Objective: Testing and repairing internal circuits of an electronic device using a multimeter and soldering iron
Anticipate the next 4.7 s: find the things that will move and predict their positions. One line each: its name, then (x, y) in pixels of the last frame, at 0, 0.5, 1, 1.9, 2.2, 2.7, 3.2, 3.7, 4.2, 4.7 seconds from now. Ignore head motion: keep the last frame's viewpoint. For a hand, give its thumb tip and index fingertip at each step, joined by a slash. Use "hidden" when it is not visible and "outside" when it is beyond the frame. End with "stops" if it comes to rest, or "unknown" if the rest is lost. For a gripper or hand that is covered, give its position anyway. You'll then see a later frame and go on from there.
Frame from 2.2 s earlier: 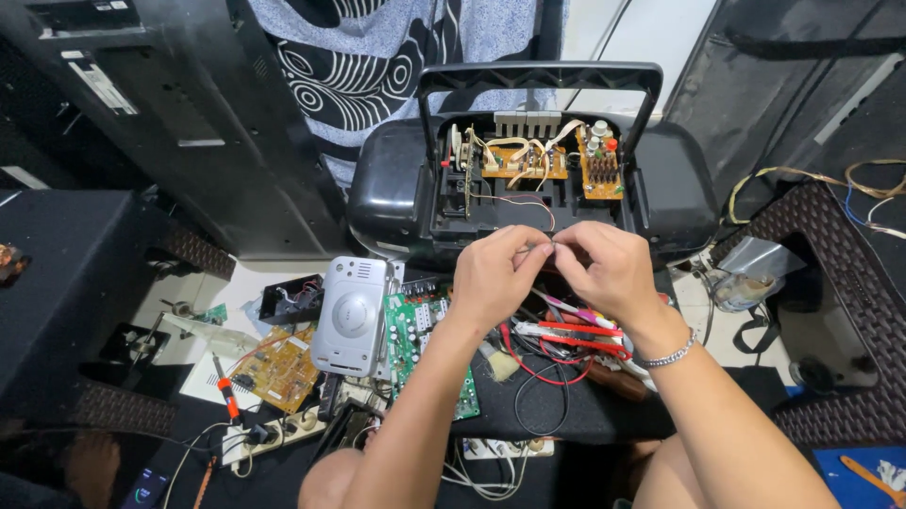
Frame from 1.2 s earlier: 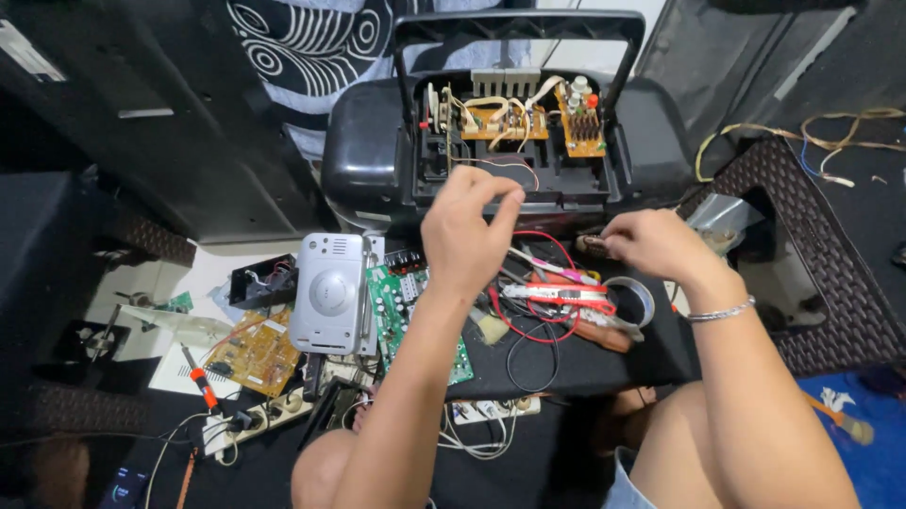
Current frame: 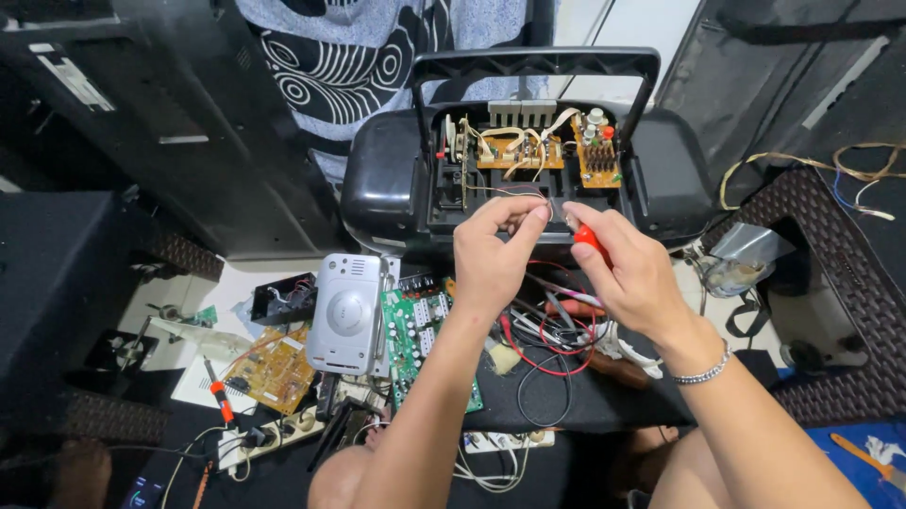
red utility knife: (586, 239) (580, 244) (580, 244) (596, 217) (704, 194) (568, 237) (560, 235) (563, 235) (562, 239) (600, 224)
thin black wire: (548, 209) (545, 210) (549, 206) (544, 197) (535, 199) (521, 202) (534, 204) (533, 206) (528, 202) (555, 218)
left hand: (544, 213)/(546, 204) (541, 216)/(547, 209) (549, 216)/(546, 204) (534, 206)/(540, 213) (520, 214)/(522, 216) (514, 206)/(519, 206) (529, 213)/(533, 204) (527, 216)/(533, 208) (519, 209)/(528, 202) (545, 224)/(549, 220)
right hand: (577, 245)/(565, 212) (565, 257)/(554, 204) (560, 245)/(551, 209) (566, 219)/(550, 186) (688, 193)/(719, 136) (557, 244)/(556, 198) (552, 242)/(545, 201) (551, 238)/(539, 198) (550, 248)/(543, 191) (567, 221)/(565, 202)

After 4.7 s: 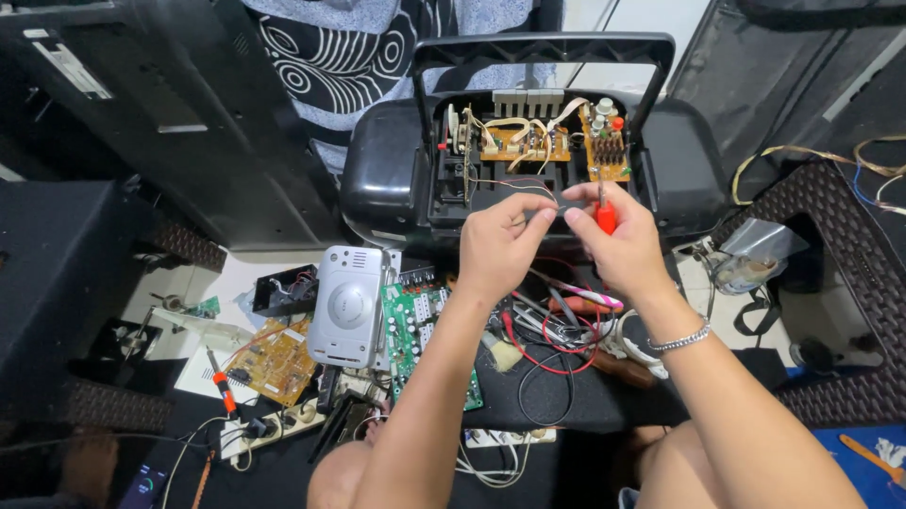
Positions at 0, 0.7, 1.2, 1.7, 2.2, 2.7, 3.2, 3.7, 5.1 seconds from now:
red utility knife: (606, 216) (686, 190) (568, 230) (568, 226) (636, 200) (562, 241) (571, 232) (623, 212) (598, 225)
thin black wire: (559, 209) (546, 209) (524, 192) (528, 192) (527, 195) (527, 197) (536, 196) hidden (533, 205)
left hand: (548, 216)/(553, 212) (538, 216)/(542, 213) (518, 196)/(524, 196) (520, 202)/(531, 198) (510, 206)/(517, 201) (522, 205)/(528, 198) (529, 205)/(537, 194) (503, 206)/(509, 198) (523, 211)/(533, 211)
right hand: (571, 213)/(569, 194) (660, 183)/(656, 183) (550, 234)/(551, 185) (539, 225)/(530, 191) (616, 193)/(618, 156) (542, 243)/(539, 202) (545, 230)/(540, 192) (602, 203)/(605, 169) (563, 213)/(563, 189)

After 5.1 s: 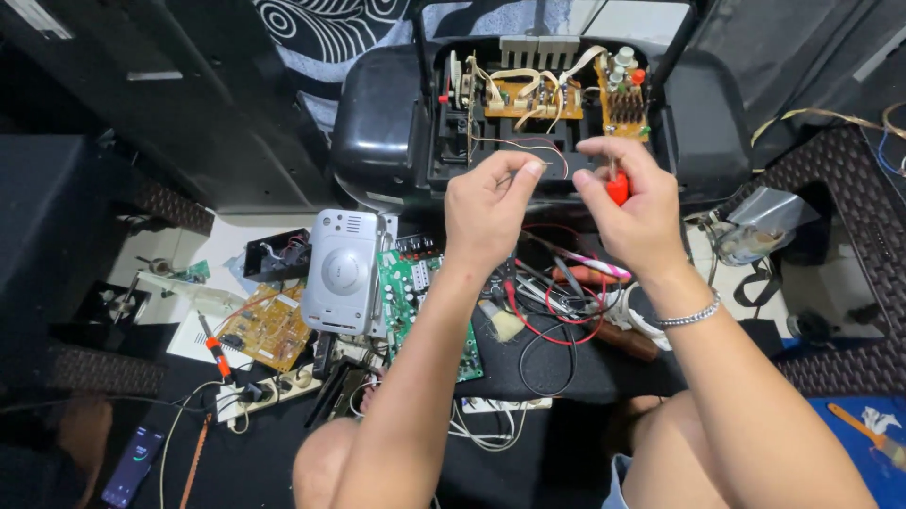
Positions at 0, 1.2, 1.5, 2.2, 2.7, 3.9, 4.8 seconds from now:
red utility knife: (617, 187) (726, 184) (619, 192) (605, 201) (602, 194) (602, 176) (653, 133)
thin black wire: (546, 164) (553, 176) (555, 179) (557, 183) (551, 176) (529, 165) (540, 174)
left hand: (534, 170)/(546, 171) (531, 185)/(533, 179) (541, 183)/(547, 182) (545, 185)/(551, 183) (541, 181)/(547, 179) (517, 175)/(528, 172) (526, 184)/(534, 181)
right hand: (578, 174)/(580, 146) (699, 168)/(694, 161) (588, 180)/(579, 168) (571, 184)/(567, 179) (566, 182)/(572, 159) (590, 178)/(593, 140) (652, 141)/(650, 103)

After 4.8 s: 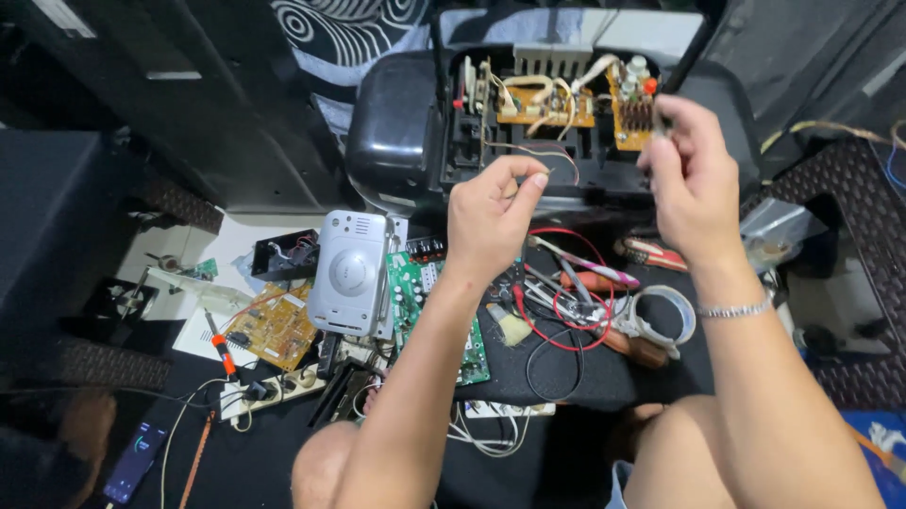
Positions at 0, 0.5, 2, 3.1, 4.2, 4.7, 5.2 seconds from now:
red utility knife: (662, 134) (566, 201) (596, 203) (599, 205) (587, 201) stops
left hand: (536, 182)/(544, 179) (530, 173)/(542, 171) (532, 165)/(544, 162) (536, 171)/(546, 170) (538, 166)/(545, 165) stops
right hand: (661, 142)/(660, 104) (566, 195)/(554, 172) (559, 195)/(557, 161) (563, 195)/(553, 163) (560, 196)/(558, 153) (558, 196)/(554, 156) (557, 189)/(549, 158)

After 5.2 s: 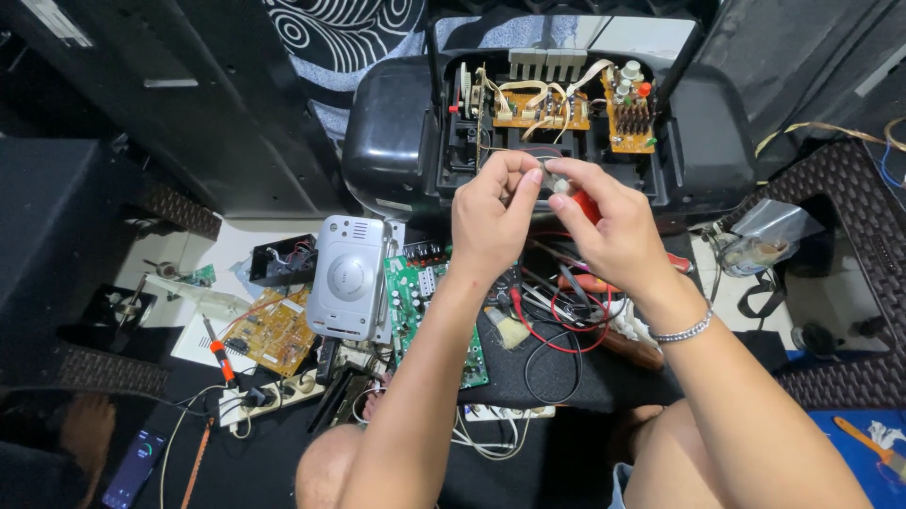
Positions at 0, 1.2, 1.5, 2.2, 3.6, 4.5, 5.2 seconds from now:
red utility knife: (583, 205) (606, 272) stops
thin black wire: (544, 170) (566, 195) (563, 200) (568, 210) (500, 174) (499, 180) (532, 175)
left hand: (533, 175)/(540, 174) (551, 195)/(556, 196) (554, 203)/(560, 204) (565, 212)/(567, 206) (491, 178)/(501, 177) (488, 184)/(499, 187) (521, 182)/(530, 181)
right hand: (557, 200)/(549, 169) (585, 207)/(585, 186) (569, 200)/(564, 199) (576, 206)/(574, 220) (611, 272)/(609, 276) (594, 298)/(600, 294) (681, 205)/(685, 211)

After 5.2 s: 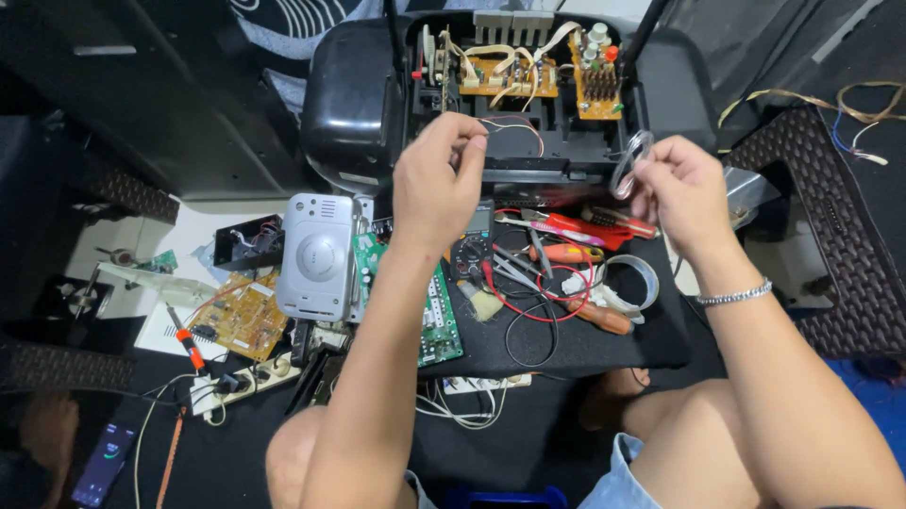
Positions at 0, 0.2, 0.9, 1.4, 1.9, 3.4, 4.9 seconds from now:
coil of solder wire: (631, 164) (660, 121) (588, 110) (581, 118) (589, 147) stops
orange-handled soldering iron: hidden hidden hidden hidden (688, 264) (856, 217) (656, 208)
thin black wire: (488, 134) (518, 135) (514, 137) (514, 141) (520, 158) (539, 213) (527, 207)
left hand: (477, 142)/(487, 141) (510, 146)/(514, 143) (503, 145)/(510, 147) (502, 148)/(510, 150) (504, 167)/(505, 167) (529, 220)/(530, 217) (522, 213)/(519, 214)
right hand: (641, 163)/(644, 168) (678, 122)/(665, 112) (610, 95)/(609, 90) (604, 102)/(606, 92) (825, 203)/(798, 211) (894, 203)/(867, 182) (685, 180)/(672, 177)

